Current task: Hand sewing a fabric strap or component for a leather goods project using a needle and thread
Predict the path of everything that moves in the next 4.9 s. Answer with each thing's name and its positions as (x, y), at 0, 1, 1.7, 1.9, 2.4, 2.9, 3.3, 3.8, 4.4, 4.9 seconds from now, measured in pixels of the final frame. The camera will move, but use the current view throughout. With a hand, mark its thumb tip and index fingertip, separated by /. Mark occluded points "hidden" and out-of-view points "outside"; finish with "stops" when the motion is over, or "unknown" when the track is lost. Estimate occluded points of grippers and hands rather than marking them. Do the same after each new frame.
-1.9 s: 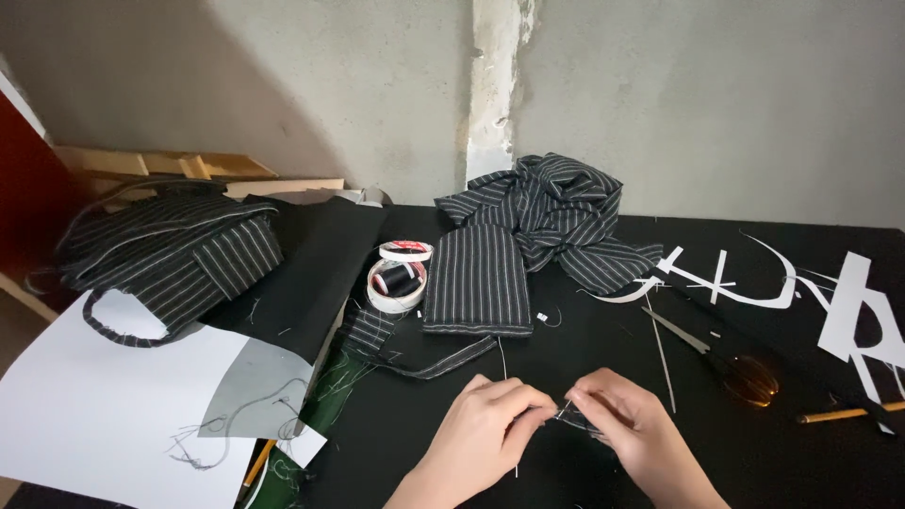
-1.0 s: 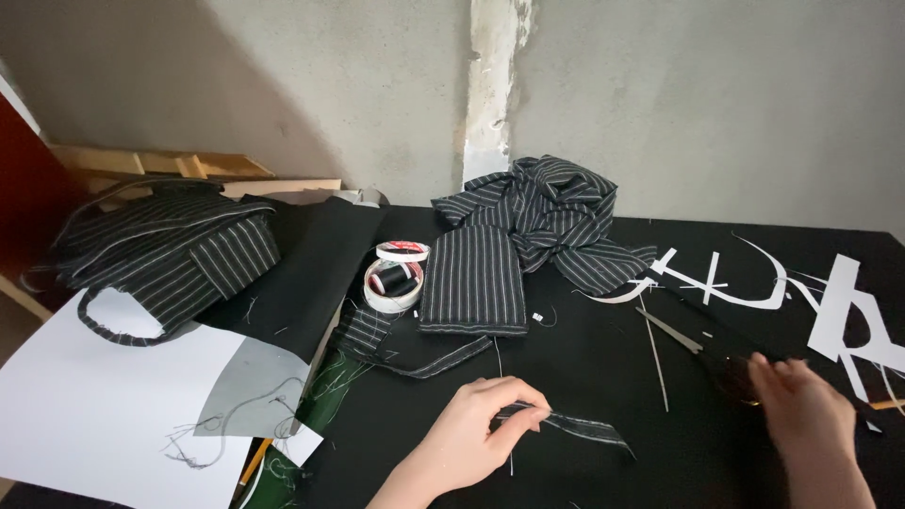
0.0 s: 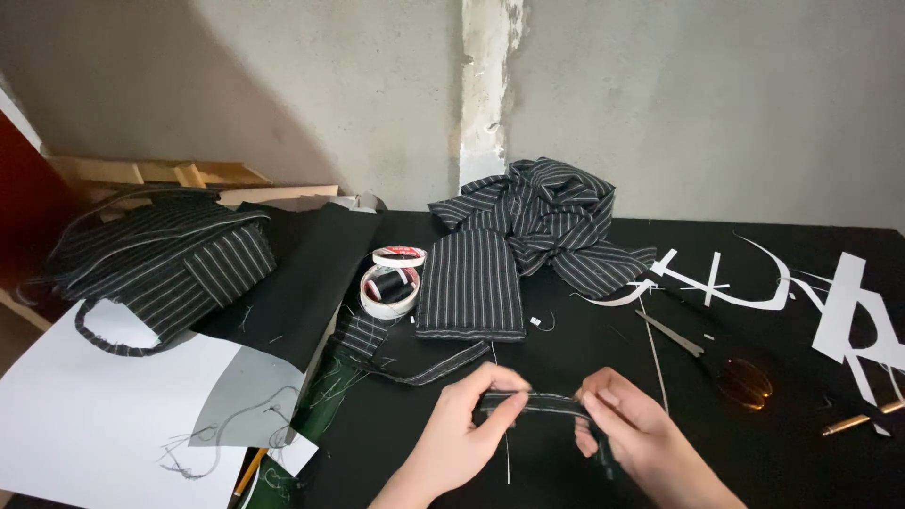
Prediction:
narrow pinstriped fabric strap: (544, 403) (563, 386) (568, 396) (563, 408) (563, 430) (559, 438) (559, 447) (566, 471) (570, 479) (553, 432)
sewing needle with thread: (578, 394) (597, 375) (620, 362) (610, 372) hidden hidden hidden (604, 370) (665, 348) hidden
left hand: (525, 399)/(527, 393) (572, 463)/(566, 465) (547, 445)/(516, 449) (537, 411)/(543, 395) (548, 433)/(549, 439) (548, 435)/(554, 443) (550, 445)/(554, 448) (560, 465)/(559, 469) (560, 473)/(562, 473) (548, 442)/(542, 422)
right hand: (585, 400)/(584, 409) (597, 392)/(592, 396) (618, 373)/(617, 384) (610, 383)/(613, 404) (582, 403)/(575, 417) (568, 423)/(567, 436) (565, 432)/(571, 444) (608, 380)/(610, 385) (671, 361)/(676, 366) (589, 418)/(579, 428)

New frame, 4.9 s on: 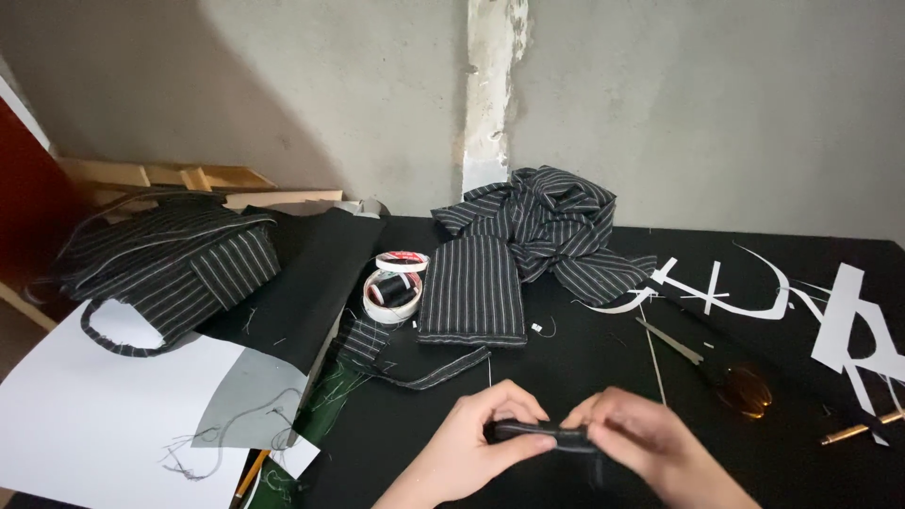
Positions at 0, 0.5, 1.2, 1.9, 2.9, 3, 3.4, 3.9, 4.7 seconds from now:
narrow pinstriped fabric strap: (557, 436) (545, 410) (545, 408) (544, 415) (554, 409) (555, 409) (557, 411) (551, 404) (559, 423)
sewing needle with thread: hidden hidden hidden (559, 415) (554, 411) (554, 411) (553, 411) (542, 396) (571, 394)
left hand: (552, 446)/(547, 426) (540, 402)/(543, 415) (533, 412)/(542, 397) (538, 418)/(548, 407) (541, 418)/(545, 417) (539, 420)/(545, 419) (542, 425)/(552, 423) (540, 408)/(543, 400) (554, 426)/(555, 420)
right hand: (593, 423)/(583, 433) (562, 434)/(561, 438) (593, 403)/(578, 397) (569, 428)/(593, 452) (566, 423)/(601, 454) (566, 421)/(598, 454) (565, 418)/(588, 452) (559, 425)/(552, 420) (619, 374)/(611, 384)

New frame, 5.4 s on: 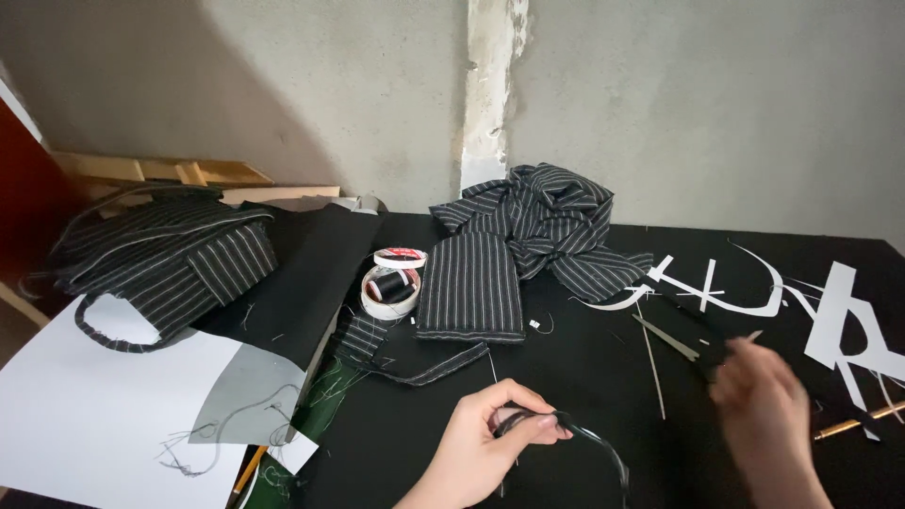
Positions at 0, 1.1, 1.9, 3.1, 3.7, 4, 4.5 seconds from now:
narrow pinstriped fabric strap: (563, 420) (423, 406) (539, 459) (560, 424) (555, 431) stops
sewing needle with thread: (751, 338) hidden hidden hidden (563, 431) stops
left hand: (553, 420)/(553, 415) (459, 383)/(448, 395) (561, 448)/(550, 426) (554, 424)/(554, 424) (547, 425)/(547, 427) (545, 425)/(543, 434) (547, 426)/(540, 433)
right hand: (731, 343)/(738, 362) (875, 383)/(865, 381) (574, 465)/(567, 479) (593, 418)/(585, 419) (576, 444)/(593, 467) (574, 446)/(596, 470) (571, 450)/(593, 473)

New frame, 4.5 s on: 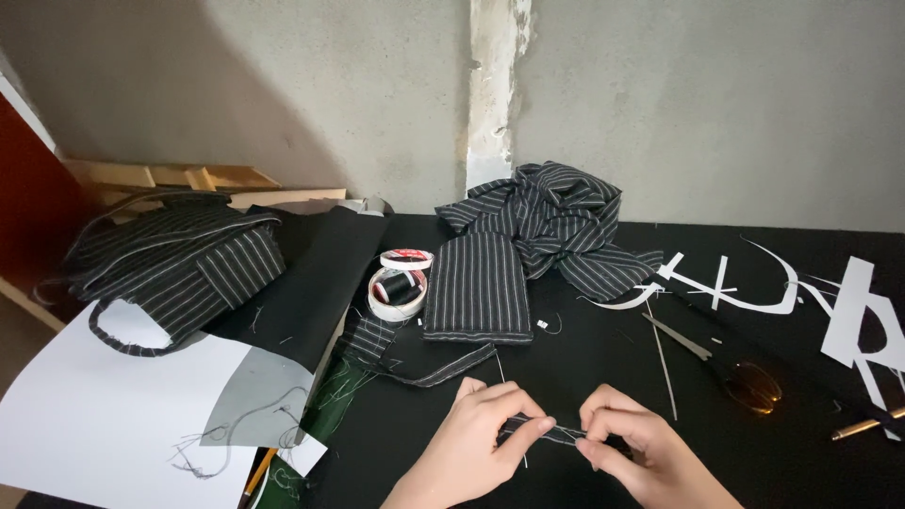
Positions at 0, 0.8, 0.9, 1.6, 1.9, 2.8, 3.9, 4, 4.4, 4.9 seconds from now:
narrow pinstriped fabric strap: (559, 434) (568, 419) (563, 418) (565, 413) (570, 439) (564, 429) (507, 430) (482, 433) (473, 438) (506, 444)
sewing needle with thread: (566, 434) (557, 416) (556, 416) (552, 395) (560, 411) (819, 343) hidden hidden hidden hidden
left hand: (551, 423)/(545, 430) (554, 420)/(546, 430) (553, 418)/(546, 428) (548, 413)/(553, 415) (558, 428)/(564, 430) (549, 419)/(553, 425) (496, 409)/(489, 433) (469, 405)/(465, 430) (459, 411)/(452, 433) (496, 421)/(488, 437)
right hand: (577, 448)/(598, 470) (568, 422)/(578, 439) (568, 424)/(575, 436) (565, 425)/(572, 431) (573, 423)/(565, 424) (829, 353)/(825, 358) (900, 396)/(901, 390) unknown

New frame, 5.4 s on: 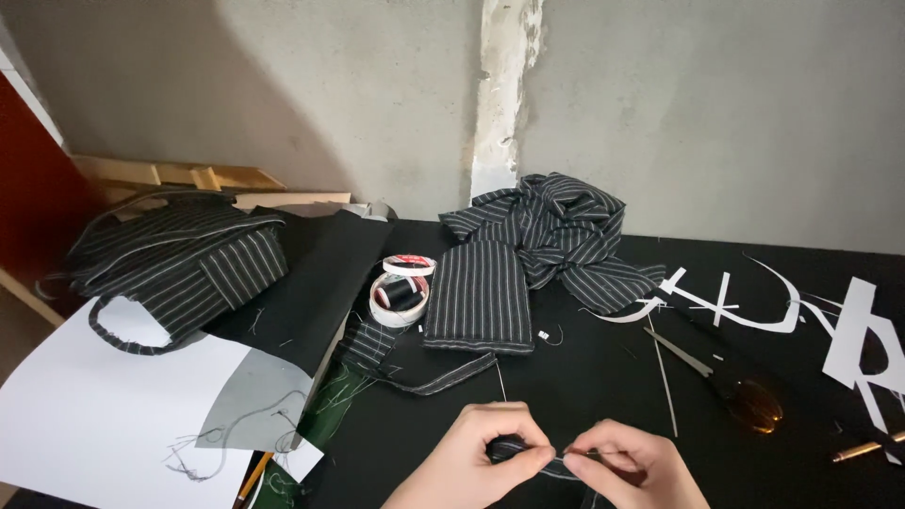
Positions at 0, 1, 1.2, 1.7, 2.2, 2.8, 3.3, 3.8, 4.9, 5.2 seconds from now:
narrow pinstriped fabric strap: (557, 465) (560, 418) (563, 414) (571, 415) (569, 415) (545, 415) (556, 430) (563, 429) (563, 433) (549, 441)
sewing needle with thread: (594, 454) (598, 450) (598, 449) (573, 442) hidden hidden (563, 435) (569, 432) (559, 423) (563, 414)
left hand: (552, 451)/(545, 464) (546, 423)/(539, 417) (561, 430)/(559, 426) (559, 423)/(581, 426) (557, 425)/(576, 423) (546, 421)/(549, 421) (559, 435)/(558, 428) (560, 434)/(558, 430) (551, 433)/(555, 431) (564, 446)/(567, 449)
right hand: (568, 459)/(565, 460) (579, 451)/(573, 447) (576, 441)/(570, 435) (558, 449)/(566, 426) (569, 441)/(566, 451) (600, 444)/(573, 445) (574, 445)/(587, 470) (582, 442)/(602, 472) (570, 452)/(561, 448) (574, 440)/(562, 426)

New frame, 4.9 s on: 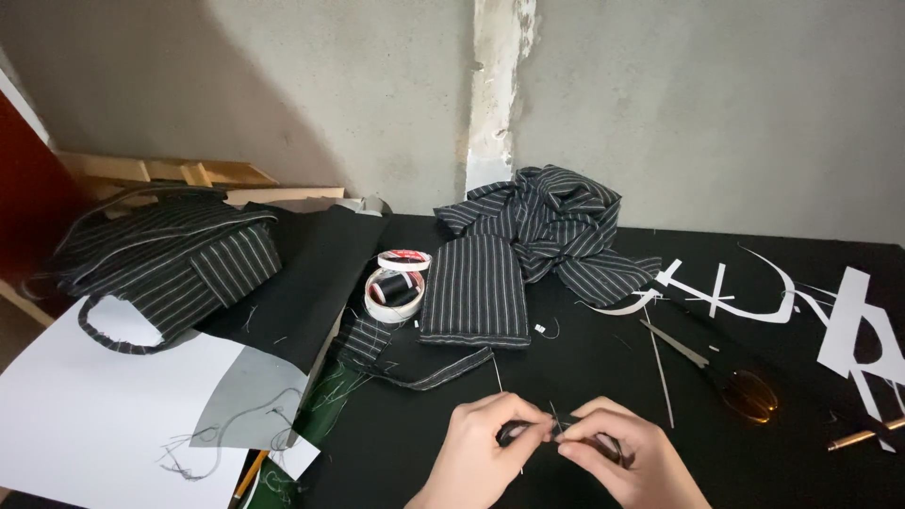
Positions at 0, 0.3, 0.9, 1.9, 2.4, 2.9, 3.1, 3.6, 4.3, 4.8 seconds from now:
narrow pinstriped fabric strap: (560, 427) (546, 435) (565, 433) (492, 399) (512, 402) (526, 478) (537, 444) (560, 434) stops
sewing needle with thread: (556, 417) (560, 408) (724, 371) hidden hidden hidden hidden hidden hidden hidden
left hand: (547, 427)/(551, 426) (560, 440)/(563, 444) (556, 436)/(559, 435) (483, 394)/(476, 394) (494, 399)/(486, 395) (554, 466)/(549, 447) (561, 441)/(552, 422) (570, 457)/(566, 428) (551, 437)/(549, 426) (544, 433)/(539, 424)
right hand: (567, 445)/(558, 442) (570, 433)/(558, 419) (735, 365)/(737, 354) unknown

